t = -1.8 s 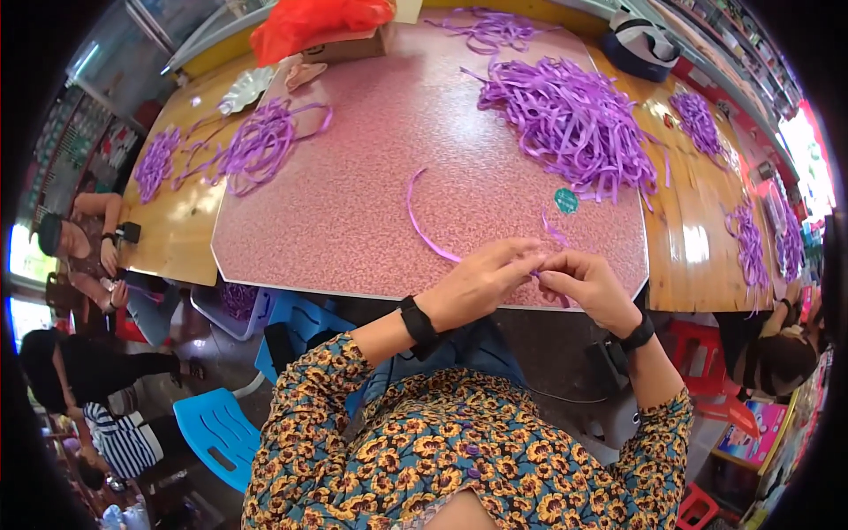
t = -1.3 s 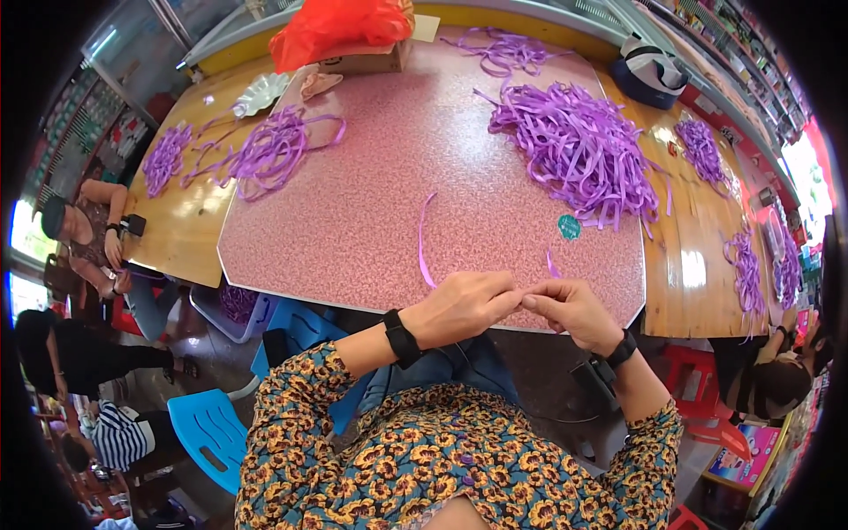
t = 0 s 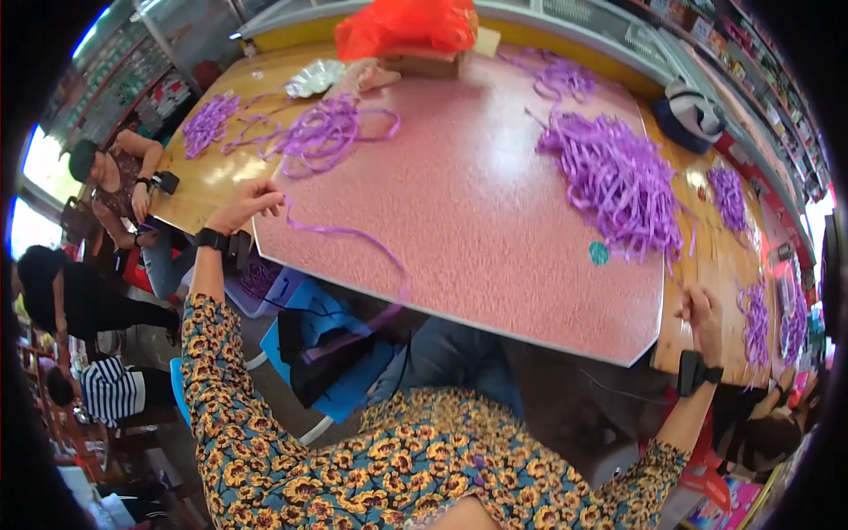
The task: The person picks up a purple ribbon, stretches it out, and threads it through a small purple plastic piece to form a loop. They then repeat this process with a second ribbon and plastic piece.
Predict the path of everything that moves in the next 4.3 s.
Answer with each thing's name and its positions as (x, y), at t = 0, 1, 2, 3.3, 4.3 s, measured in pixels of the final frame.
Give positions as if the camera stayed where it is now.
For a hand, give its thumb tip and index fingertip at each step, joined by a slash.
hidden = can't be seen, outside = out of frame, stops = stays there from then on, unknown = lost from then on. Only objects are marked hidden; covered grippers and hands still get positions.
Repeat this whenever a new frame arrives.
purple ribbon with plastic clasp: (378, 245) (569, 220) (558, 245) (574, 233) (536, 271)
left hand: (281, 197)/(281, 200) (333, 109)/(336, 109) (620, 284)/(638, 305) (559, 216)/(575, 218) (423, 152)/(435, 149)
right hand: (694, 291)/(686, 292) (634, 258)/(628, 267) (654, 285)/(626, 274) (657, 338)/(650, 325) (712, 326)/(709, 307)

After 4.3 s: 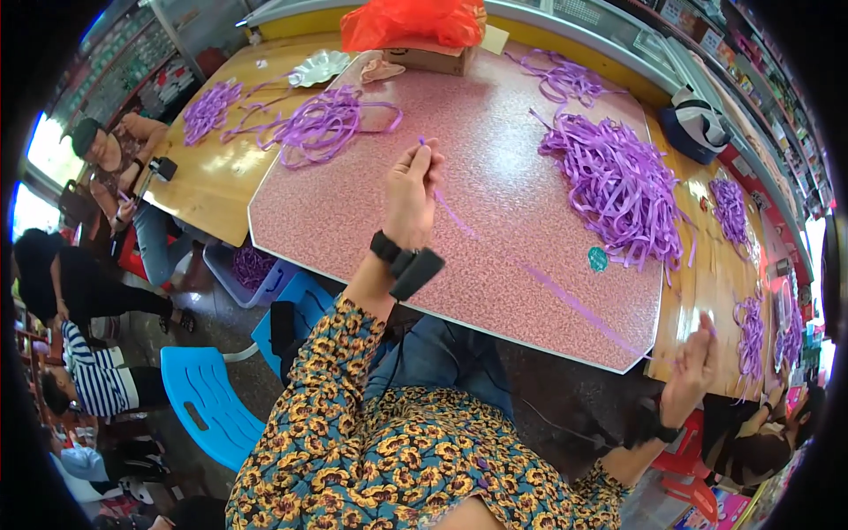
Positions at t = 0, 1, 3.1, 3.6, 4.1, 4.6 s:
purple ribbon with plastic clasp: (533, 272) (576, 306) (594, 322) (596, 322) (604, 328) (606, 330)
left hand: (424, 146)/(436, 144) (563, 299)/(570, 290) (584, 322)/(584, 314) (585, 323)/(593, 312) (596, 332)/(592, 330) (597, 333)/(599, 329)
right hand: (707, 336)/(704, 317) (591, 300)/(580, 268) (593, 324)/(602, 310) (592, 325)/(606, 315) (589, 335)/(608, 322) (597, 340)/(612, 320)

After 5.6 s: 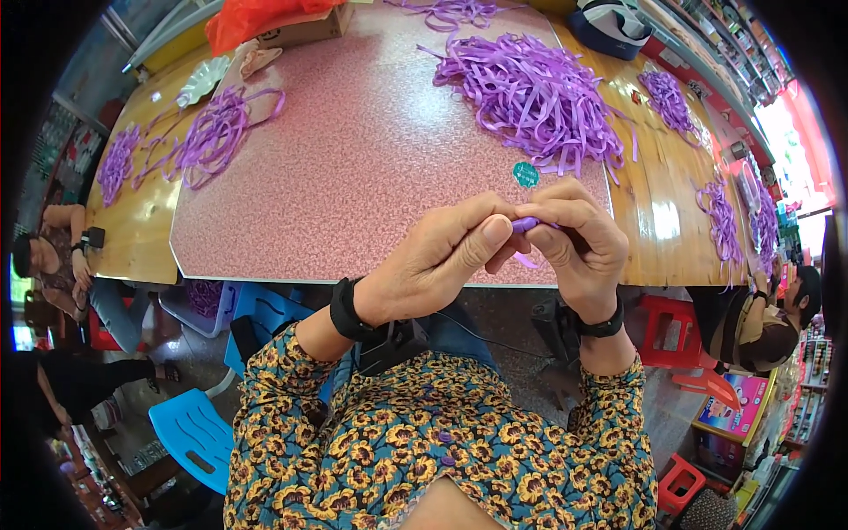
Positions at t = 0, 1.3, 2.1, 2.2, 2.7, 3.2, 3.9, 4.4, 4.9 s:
purple ribbon with plastic clasp: (525, 228) (531, 270) (524, 246) (523, 248) (528, 255) (531, 238) (531, 242) (526, 252) (552, 274)
left hand: (505, 224)/(520, 239) (521, 280)/(515, 276) (513, 261)/(512, 240) (514, 263)/(515, 240) (520, 261)/(523, 257) (529, 282)/(518, 282) (521, 255)/(523, 240) (514, 263)/(521, 243) (549, 282)/(556, 269)
right hand: (525, 234)/(526, 210) (524, 288)/(532, 264) (524, 261)/(532, 233) (524, 260)/(533, 235) (525, 269)/(535, 243) (532, 292)/(542, 270) (529, 255)/(543, 225) (529, 262)/(542, 238) (536, 286)/(564, 266)

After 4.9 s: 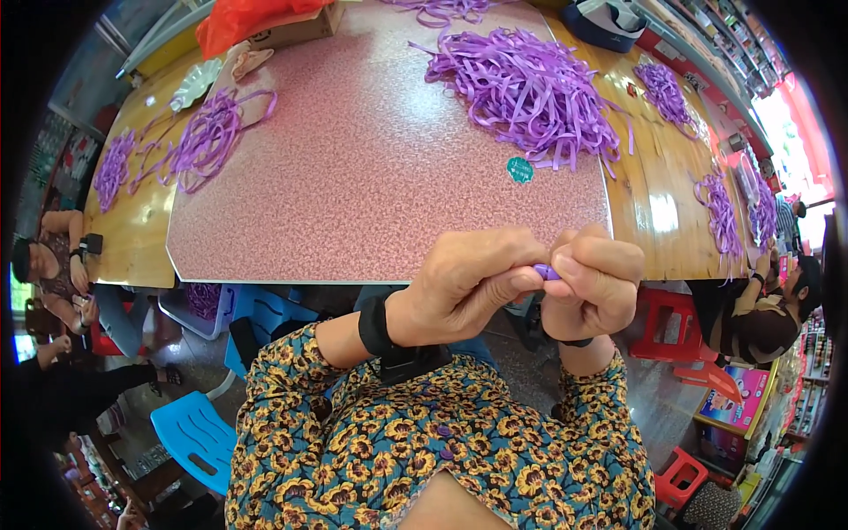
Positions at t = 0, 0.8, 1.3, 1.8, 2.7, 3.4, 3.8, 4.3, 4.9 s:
purple ribbon with plastic clasp: (545, 272) (516, 244) (513, 248) (513, 239) (506, 245) (313, 143) (214, 126) hidden hidden
left hand: (541, 280)/(548, 266) (502, 251)/(500, 231) (503, 263)/(502, 239) (508, 251)/(503, 240) (490, 257)/(494, 230) (265, 70)/(263, 61) (225, 64)/(222, 47) (462, 231)/(469, 215) (456, 228)/(465, 217)
right hand: (528, 284)/(556, 264) (551, 214)/(534, 223) (519, 233)/(522, 255) (513, 235)/(523, 241) (516, 237)/(514, 244) (542, 202)/(533, 187) (533, 193)/(526, 187) (536, 137)/(541, 141) (547, 71)/(551, 76)

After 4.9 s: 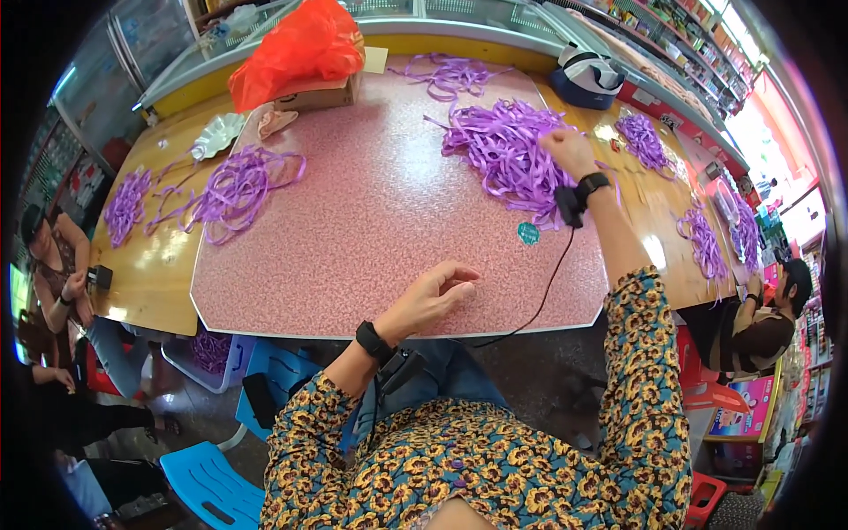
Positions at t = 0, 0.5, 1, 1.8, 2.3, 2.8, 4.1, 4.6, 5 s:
purple ribbon with plastic clasp: hidden (562, 125) (515, 181) (548, 214) (504, 204) (499, 219) (551, 247) (552, 251) (543, 243)
left hand: (471, 287)/(477, 278) (466, 242)/(469, 225) (493, 217)/(495, 203) (494, 163)/(486, 122) (422, 221)/(433, 233) (437, 253)/(440, 260) (463, 256)/(469, 248) (465, 251)/(472, 241) (466, 243)/(461, 240)
right hand: (541, 139)/(544, 143) (581, 85)/(564, 97) (555, 127)/(527, 133) (543, 131)/(526, 129) (523, 199)/(515, 192) (508, 212)/(507, 202) (472, 236)/(463, 244) (474, 232)/(468, 234) (484, 223)/(472, 224)

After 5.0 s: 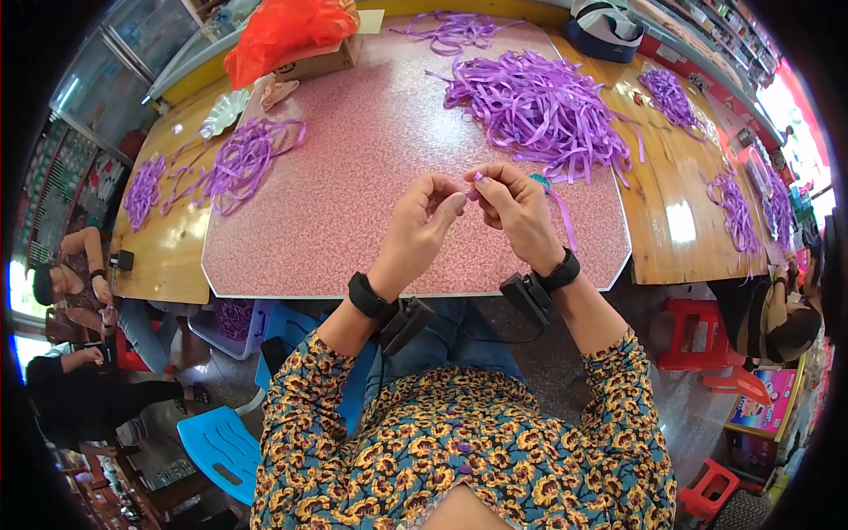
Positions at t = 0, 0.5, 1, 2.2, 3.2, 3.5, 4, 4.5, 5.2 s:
purple ribbon with plastic clasp: (550, 199) (551, 199) (475, 173) (558, 209) (484, 183) (477, 181) (467, 188) (465, 176) (468, 179)
left hand: (462, 199)/(457, 196) (470, 197)/(462, 188) (437, 173)/(438, 172) (469, 205)/(471, 199) (468, 192)/(466, 193) (466, 190)/(463, 190) (460, 187)/(458, 183) (458, 184)/(454, 168) (458, 180)/(450, 161)
right hand: (482, 176)/(469, 178) (481, 170)/(472, 182) (487, 185)/(480, 191) (476, 182)/(471, 191) (489, 172)/(480, 164) (487, 175)/(480, 170) (476, 192)/(475, 183) stops

